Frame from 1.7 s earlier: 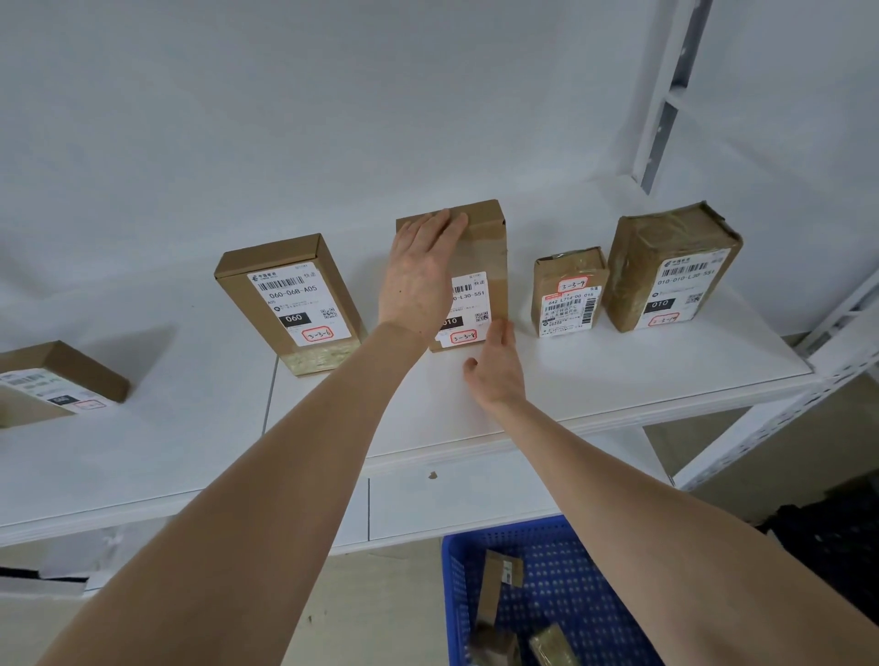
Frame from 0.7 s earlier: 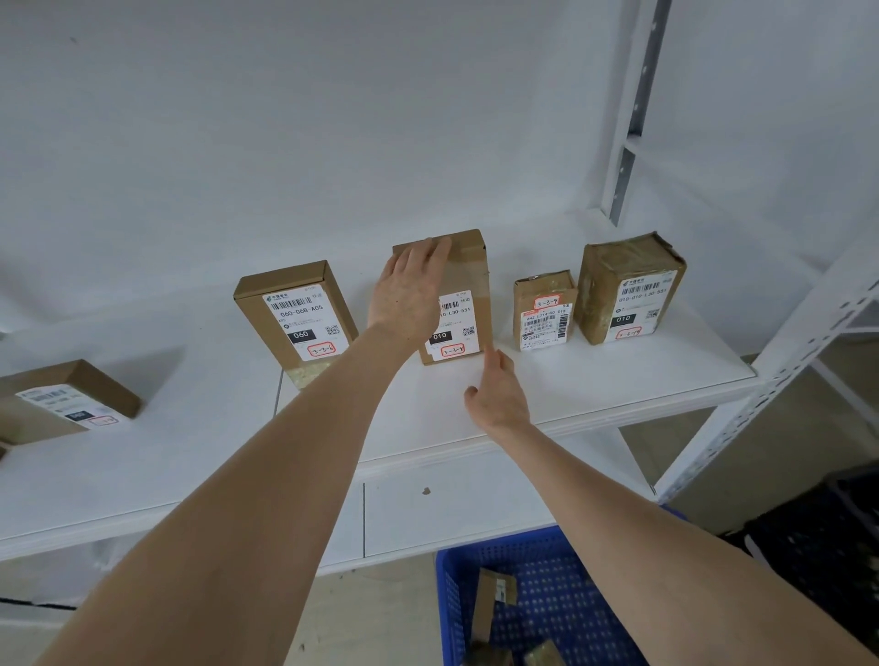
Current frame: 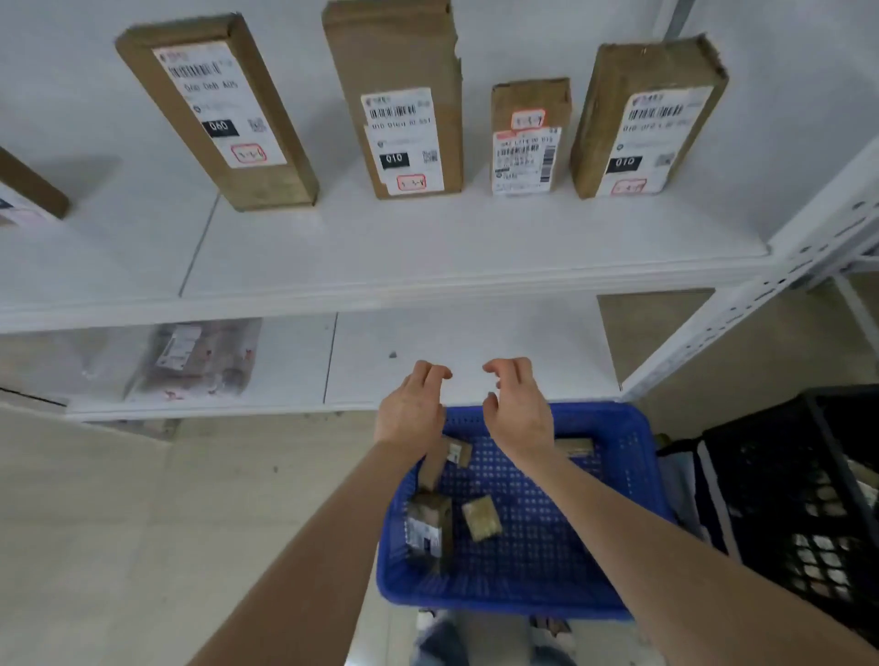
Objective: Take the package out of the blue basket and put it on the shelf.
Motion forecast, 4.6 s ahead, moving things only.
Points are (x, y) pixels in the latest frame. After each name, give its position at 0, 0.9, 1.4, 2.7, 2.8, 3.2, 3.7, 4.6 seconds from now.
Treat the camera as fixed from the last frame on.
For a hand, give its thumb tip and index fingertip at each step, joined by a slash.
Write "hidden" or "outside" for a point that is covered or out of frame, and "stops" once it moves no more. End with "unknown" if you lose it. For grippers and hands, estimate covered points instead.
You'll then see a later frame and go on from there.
flat brown box with 010 label: (433, 464) (444, 467) (478, 465) (300, 237) (299, 237) (399, 276) (344, 192) (267, 182)
left hand: (432, 401)/(444, 372) (442, 486)/(427, 468) (434, 428)/(435, 420) (195, 195)/(242, 196) (191, 193)/(239, 194) (294, 236)/(317, 189) (258, 203)/(264, 136) (205, 145)/(181, 41)
right hand: (494, 393)/(487, 367) (476, 487)/(488, 478) (511, 451)/(536, 456) (367, 321)/(380, 304) (368, 320)/(386, 298) (427, 350)/(449, 305) (379, 249)/(400, 212) (337, 238)/(358, 199)

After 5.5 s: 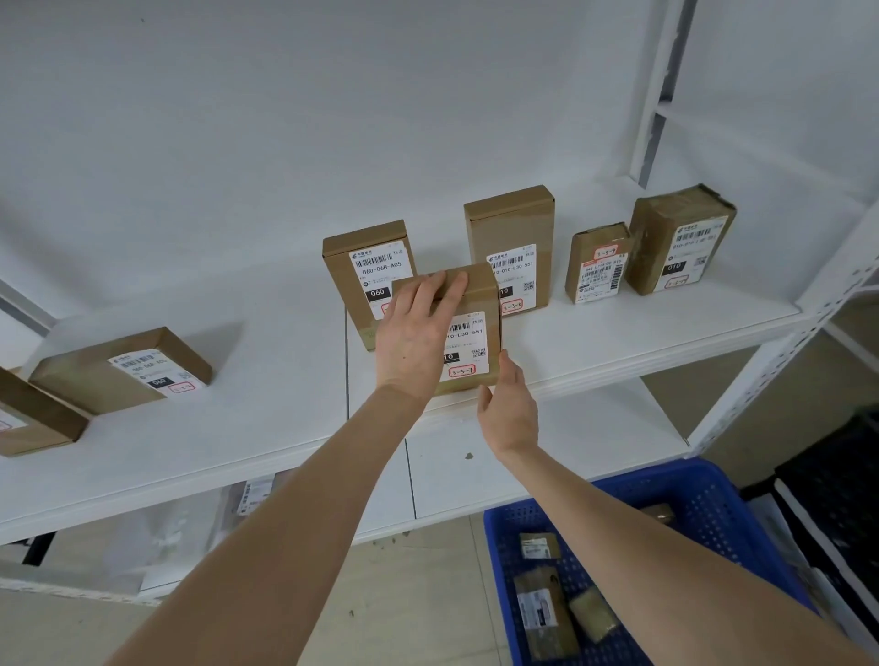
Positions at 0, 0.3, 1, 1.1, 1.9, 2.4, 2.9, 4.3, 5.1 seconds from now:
flat brown box with 010 label: (456, 331) (455, 330) (451, 312) (451, 310) (447, 304) (447, 300) (446, 294) (439, 303) (439, 303)
left hand: (426, 324)/(449, 276) (423, 323)/(450, 275) (422, 303)/(444, 257) (420, 300)/(444, 254) (416, 294)/(439, 250) (419, 287)/(440, 240) (416, 283)/(439, 238) (492, 398)/(506, 356) (661, 566)/(651, 545)
right hand: (487, 385)/(503, 349) (483, 390)/(503, 350) (472, 385)/(497, 337) (471, 383)/(496, 335) (469, 373)/(491, 328) (462, 370)/(484, 327) (461, 362)/(483, 321) (532, 390)/(536, 348) (687, 580)/(697, 548)

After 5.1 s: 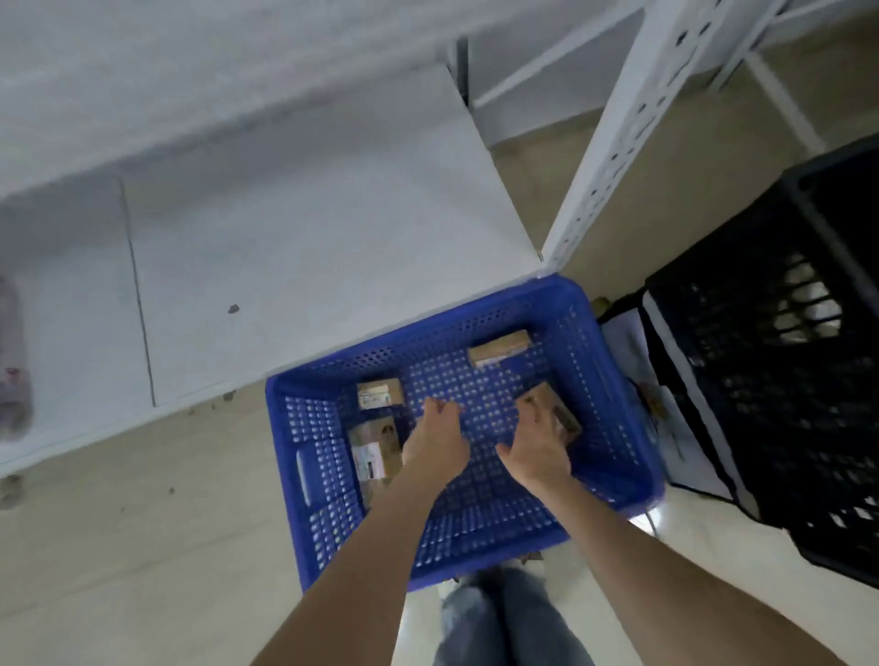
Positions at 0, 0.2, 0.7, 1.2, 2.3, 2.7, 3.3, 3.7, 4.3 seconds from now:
taped brown box with 060 label: (551, 412) (546, 409) (489, 416) (424, 380) hidden hidden hidden hidden hidden
left hand: (460, 433)/(456, 404) (479, 436)/(477, 411) (461, 430)/(448, 418) (382, 388)/(385, 394) unknown
right hand: (498, 439)/(520, 396) (507, 440)/(539, 402) (487, 422)/(507, 399) (442, 400)/(436, 378) unknown

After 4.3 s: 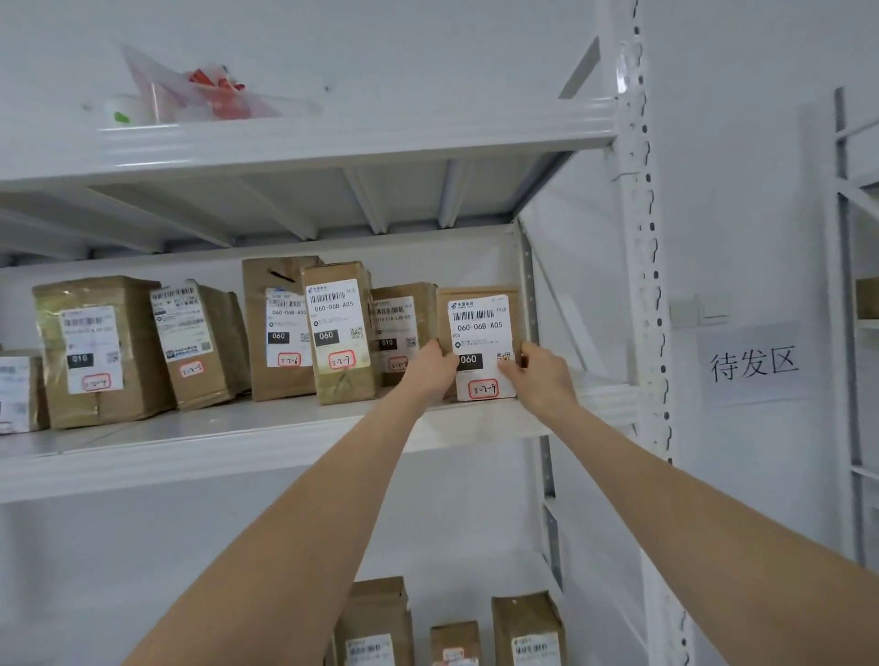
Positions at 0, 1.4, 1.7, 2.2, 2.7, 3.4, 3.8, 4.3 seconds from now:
taped brown box with 060 label: (481, 343) (479, 342) (477, 341) (476, 340) (476, 338) (472, 366) stops
left hand: (454, 356)/(449, 348) (457, 317)/(476, 280) (454, 316)/(476, 283) (454, 317)/(475, 285) (456, 327)/(471, 292) (434, 571)/(451, 546) outside outside
right hand: (502, 360)/(501, 355) (490, 370)/(485, 341) (487, 365)/(486, 354) (483, 357)/(482, 351) (484, 354)/(483, 343) (476, 579)/(464, 537) outside outside

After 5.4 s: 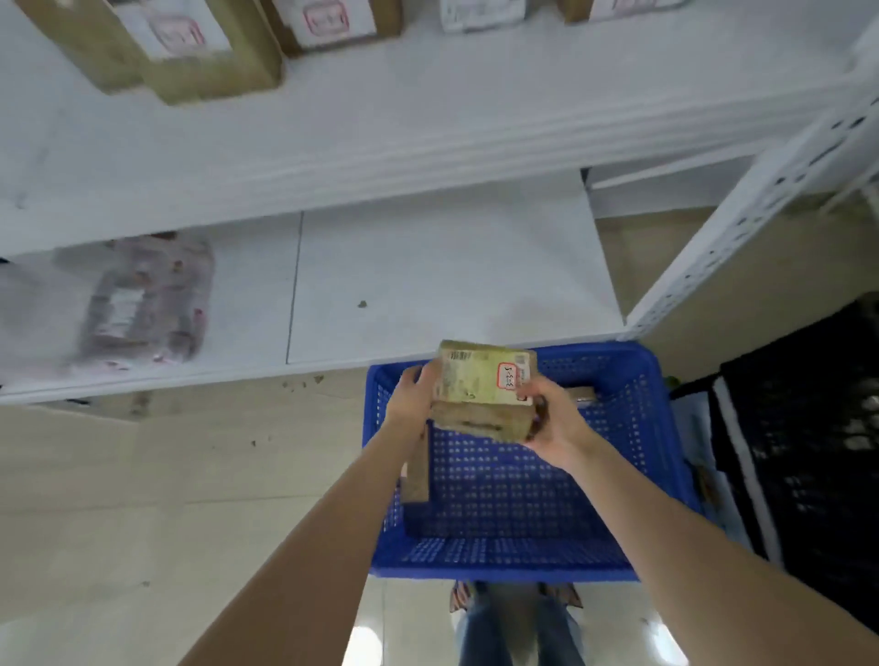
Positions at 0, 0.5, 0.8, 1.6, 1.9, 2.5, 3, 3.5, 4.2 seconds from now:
small box with yellow label: (483, 391) (561, 207) outside hidden hidden hidden outside outside outside
left hand: (435, 358)/(429, 369) (478, 208)/(456, 186) outside/(596, 35) unknown
right hand: (514, 395)/(498, 378) (655, 151)/(613, 201) unknown

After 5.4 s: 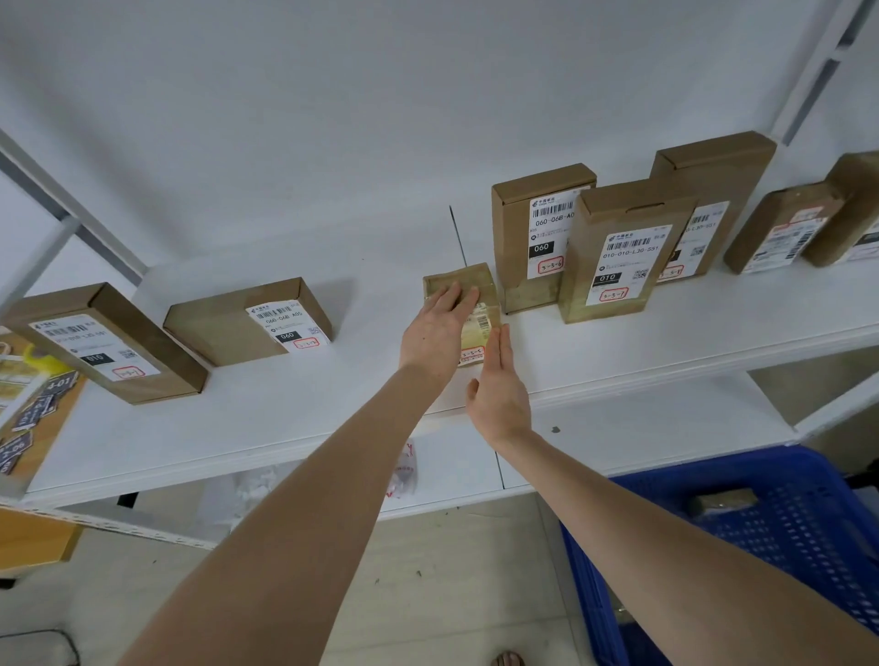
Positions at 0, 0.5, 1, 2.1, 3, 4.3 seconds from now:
small box with yellow label: (467, 314) (461, 297) (456, 284) (437, 293) (437, 293) hidden
small flat box with 010 label: (722, 503) (722, 503) (722, 503) (722, 503) (722, 503) (724, 529)
left hand: (446, 323)/(470, 276) (437, 303)/(462, 259) (435, 287)/(456, 244) (530, 321)/(540, 296) (779, 510)/(763, 485) (708, 522)/(684, 516)
right hand: (478, 381)/(498, 330) (472, 359)/(490, 311) (465, 338)/(482, 294) (589, 345)/(587, 294) (818, 516)/(806, 476) (734, 522)/(726, 518)

